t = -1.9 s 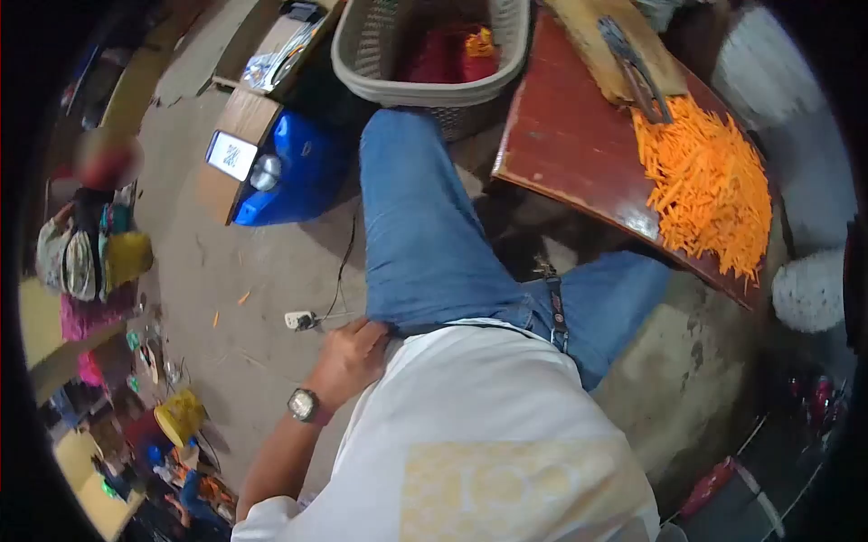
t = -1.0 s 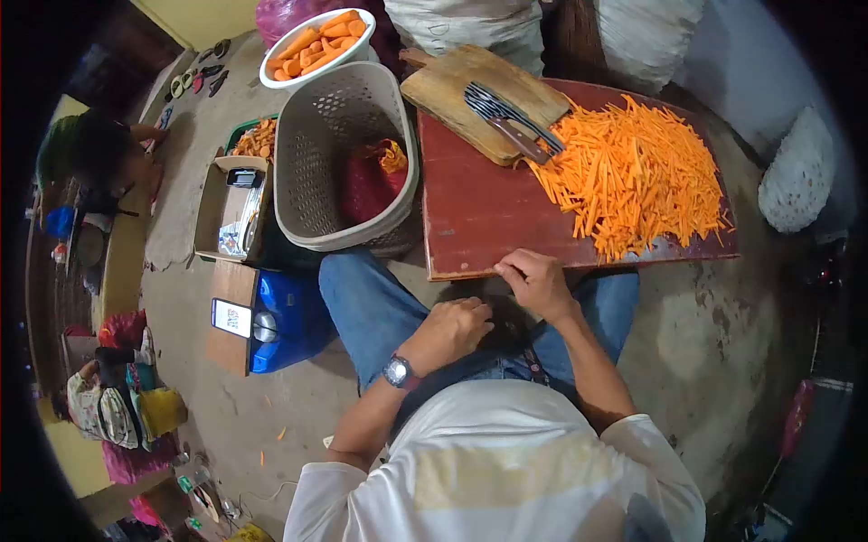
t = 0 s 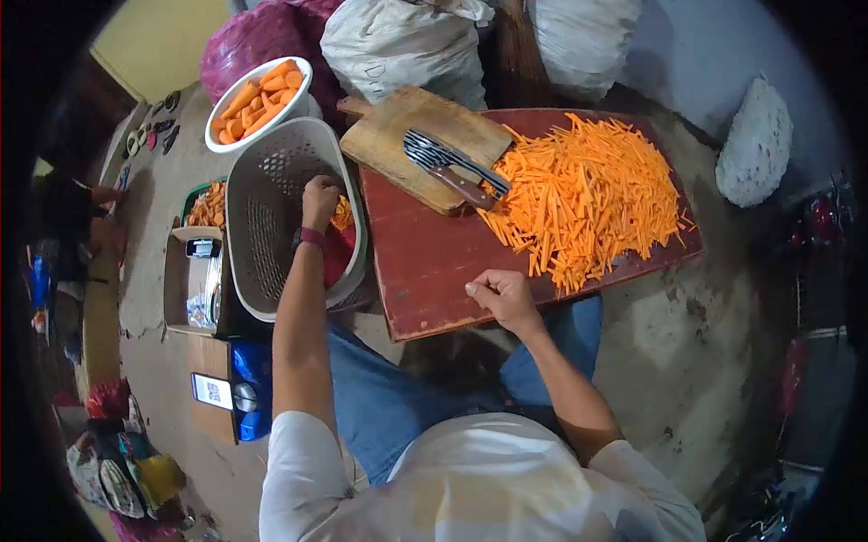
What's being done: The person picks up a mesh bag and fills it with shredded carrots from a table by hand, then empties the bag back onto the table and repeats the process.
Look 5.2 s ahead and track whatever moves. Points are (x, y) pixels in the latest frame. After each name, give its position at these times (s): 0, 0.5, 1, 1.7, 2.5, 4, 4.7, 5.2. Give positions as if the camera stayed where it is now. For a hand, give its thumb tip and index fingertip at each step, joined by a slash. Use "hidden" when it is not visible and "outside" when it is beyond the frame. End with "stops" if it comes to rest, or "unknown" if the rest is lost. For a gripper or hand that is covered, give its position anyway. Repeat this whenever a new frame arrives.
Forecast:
red mesh bag with yellow trim: (339, 237) (339, 237) (339, 237) (339, 237) (339, 239) (367, 239) (357, 248) (353, 237)
left hand: (333, 187)/(332, 183) (387, 180)/(376, 138) (387, 179)/(390, 138) (362, 296)/(346, 294) (357, 262)/(353, 257) (336, 263)/(326, 228) (354, 287)/(337, 233) (345, 266)/(328, 216)
right hand: (468, 286)/(473, 295) (470, 285)/(473, 294) (469, 287)/(471, 294) (471, 287)/(472, 294) (470, 283)/(472, 292) (418, 258)/(414, 252) (552, 223)/(587, 172) (572, 193)/(580, 162)

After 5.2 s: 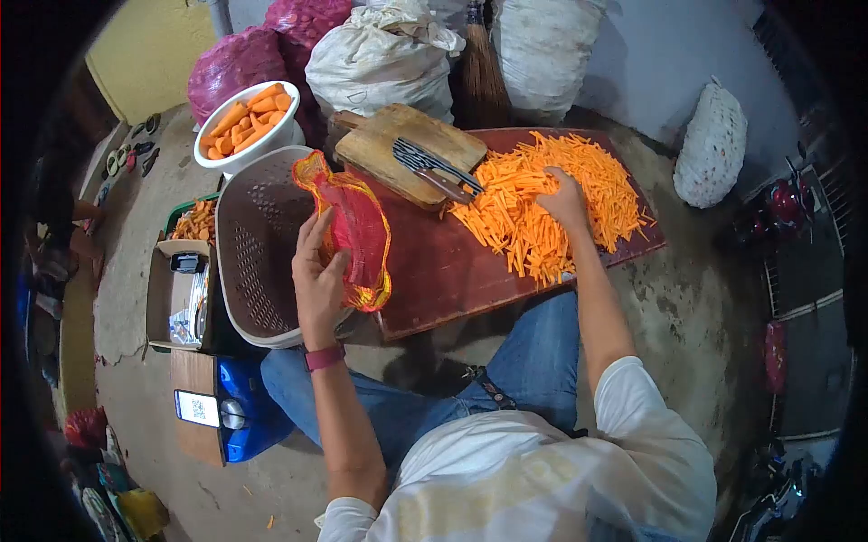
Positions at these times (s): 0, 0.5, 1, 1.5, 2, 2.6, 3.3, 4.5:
red mesh bag with yellow trim: (351, 233) (339, 239) (320, 239) (306, 248) (311, 249) (324, 237) (319, 245) (306, 244)
handful of shredded carrots: (549, 194) (571, 187) (359, 203) (318, 213) hidden hidden hidden hidden
handful of shredded carrots: hidden hidden hidden hidden hidden hidden (568, 212) (326, 195)
left hand: (345, 258)/(332, 210) (337, 261)/(332, 219) (338, 252)/(328, 213) (308, 261)/(291, 223) (297, 270)/(279, 234) (316, 273)/(305, 229) (314, 278)/(299, 237) (309, 274)/(289, 236)
right hand: (540, 197)/(545, 170) (562, 167)/(573, 152) (366, 190)/(353, 173) (311, 235)/(309, 199) (351, 239)/(344, 223) (542, 224)/(574, 192) (563, 209)/(580, 190) (318, 187)/(324, 162)

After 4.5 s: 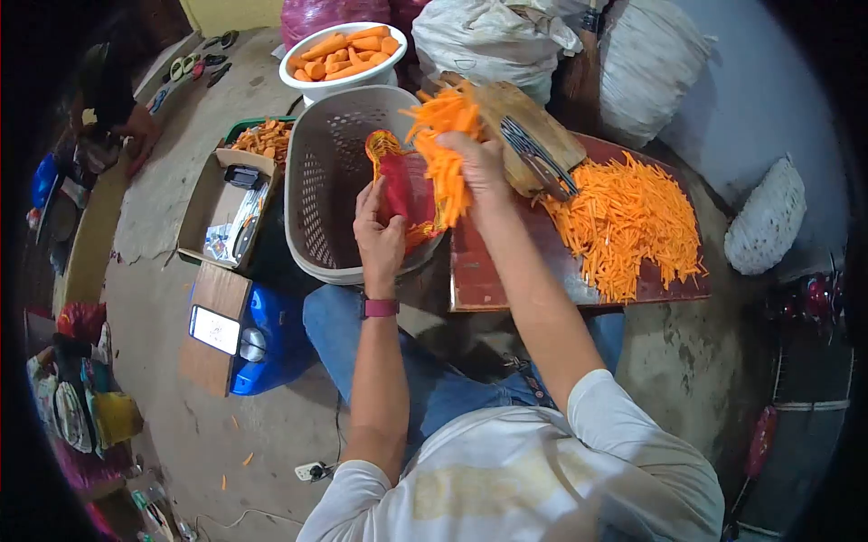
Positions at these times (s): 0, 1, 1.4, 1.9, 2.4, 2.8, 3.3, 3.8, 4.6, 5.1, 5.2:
red mesh bag with yellow trim: (403, 190) (396, 199) (401, 195) (404, 194) (405, 193) (401, 197) (388, 201) (396, 201) (407, 195) stops
handful of shredded carrots: hidden hidden hidden hidden (620, 236) (647, 232) (414, 184) hidden hidden hidden hidden
left hand: (395, 221)/(386, 177) (381, 217)/(368, 180) (380, 215)/(365, 182) (384, 217)/(370, 182) (385, 218)/(375, 185) (385, 218)/(374, 184) (384, 219)/(372, 184) (383, 216)/(372, 185) stops
right hand: (442, 136)/(450, 113) (430, 180)/(424, 167) (635, 265)/(656, 249) (598, 241)/(635, 218) (614, 229)/(623, 218) (644, 209)/(652, 201) (401, 165)/(405, 153) (414, 191)/(412, 184) (614, 220)/(634, 191) (643, 218)/(648, 207) (652, 213)/(658, 202)

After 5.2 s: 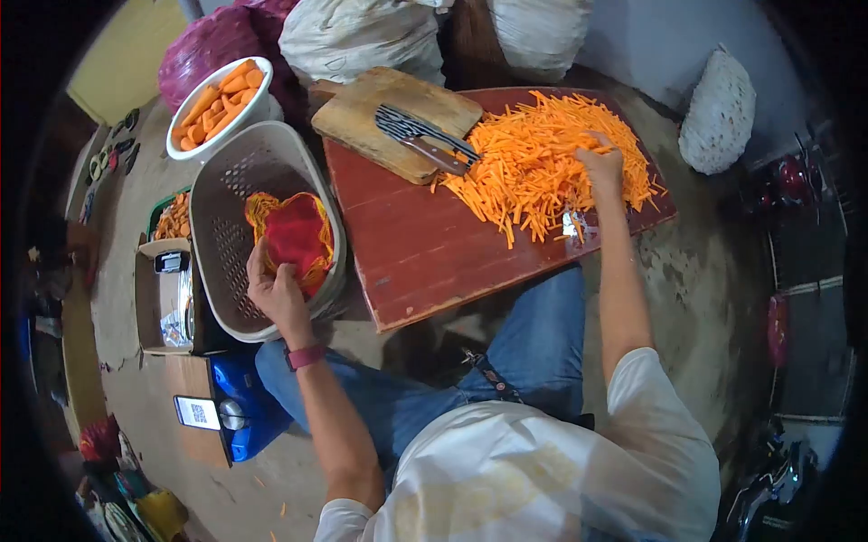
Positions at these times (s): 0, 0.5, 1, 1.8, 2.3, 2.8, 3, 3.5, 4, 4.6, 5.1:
red mesh bag with yellow trim: (293, 236) (289, 237) (282, 252) (293, 246) (307, 303) (316, 290) stops
red wooden table: (464, 217) (464, 217) (464, 217) (464, 217) (464, 217) (464, 217) (479, 243) stops
handful of shredded carrots: (586, 153) (397, 144) (311, 263) hidden hidden hidden hidden hidden hidden hidden hidden
left hand: (284, 267)/(265, 239) (285, 267)/(263, 238) (279, 271)/(256, 244) (284, 278)/(272, 254) (288, 332)/(281, 305) (309, 335)/(306, 308) (309, 336)/(308, 309) (305, 327)/(303, 301) (307, 328)/(309, 306) (307, 332)/(309, 306) (303, 328)/(297, 303)
right hand: (575, 149)/(580, 133) (381, 141)/(383, 111) (281, 258)/(279, 231) (331, 320)/(330, 314) (342, 393)/(337, 382) (573, 284)/(561, 277) (565, 265)/(557, 255) (601, 379)/(595, 382) (562, 384)/(555, 388) (578, 378)/(570, 380) (602, 300)/(576, 294)

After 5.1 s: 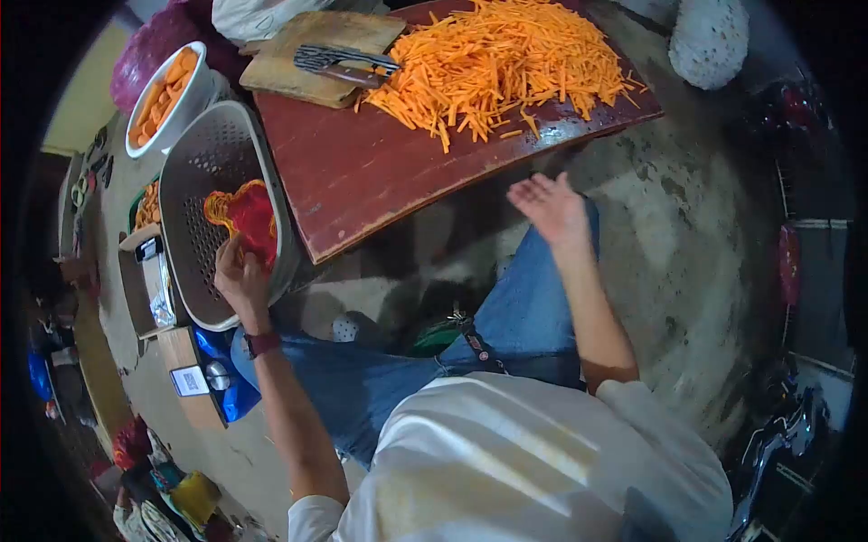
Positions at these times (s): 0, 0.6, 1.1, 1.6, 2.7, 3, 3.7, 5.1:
red mesh bag with yellow trim: (248, 217) (244, 218) (232, 201) (230, 188) (215, 210) (212, 214) (213, 214) (206, 224)
red wooden table: (420, 135) (412, 131) (415, 138) (408, 149) stops
left hand: (245, 255)/(237, 232) (241, 255)/(233, 233) (237, 240)/(233, 218) (244, 217)/(235, 206) (210, 235)/(179, 206) (206, 239)/(174, 213) (200, 243)/(176, 216) (200, 244)/(174, 220)
right hand: (571, 170)/(540, 169) (533, 133)/(511, 124) (536, 137)/(514, 130) (486, 144)/(485, 116) (452, 112)/(447, 48) (466, 97)/(469, 52) (469, 86)/(467, 49) (227, 229)/(223, 220)

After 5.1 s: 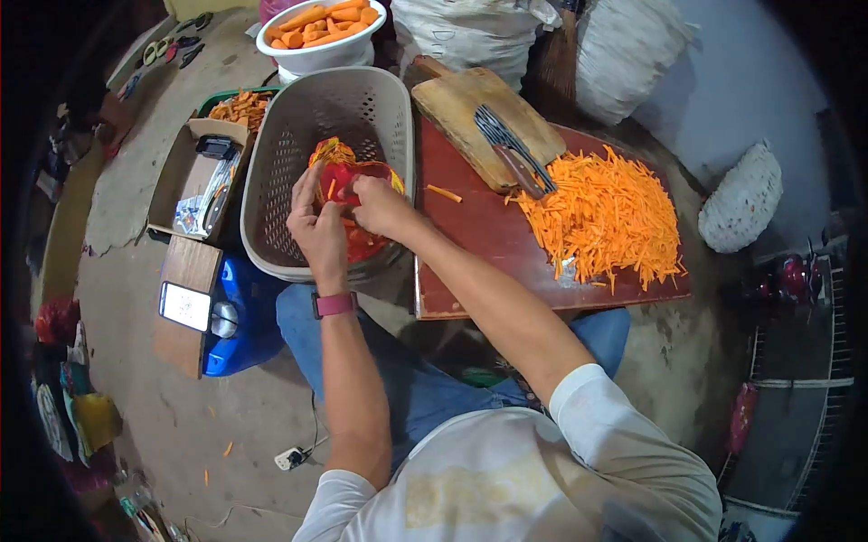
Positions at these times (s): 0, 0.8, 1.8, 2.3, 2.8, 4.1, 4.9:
red mesh bag with yellow trim: (353, 192) (364, 194) (362, 189) (371, 188) (375, 184) (373, 184) (366, 189)
single carrot strip: (443, 194) (390, 180) hidden hidden hidden hidden hidden
handful of shredded carrots: hidden hidden hidden hidden hidden (653, 230) (487, 150)
left hand: (332, 205)/(321, 161) (338, 204)/(330, 164) (343, 206)/(335, 169) (346, 207)/(339, 170) (352, 205)/(346, 167) (351, 205)/(344, 166) (343, 205)/(333, 165)
right hand: (350, 206)/(347, 194) (413, 185)/(415, 180) (366, 201)/(365, 184) (634, 239)/(651, 228) (633, 225)/(660, 216) (644, 225)/(651, 221) (484, 146)/(482, 129)

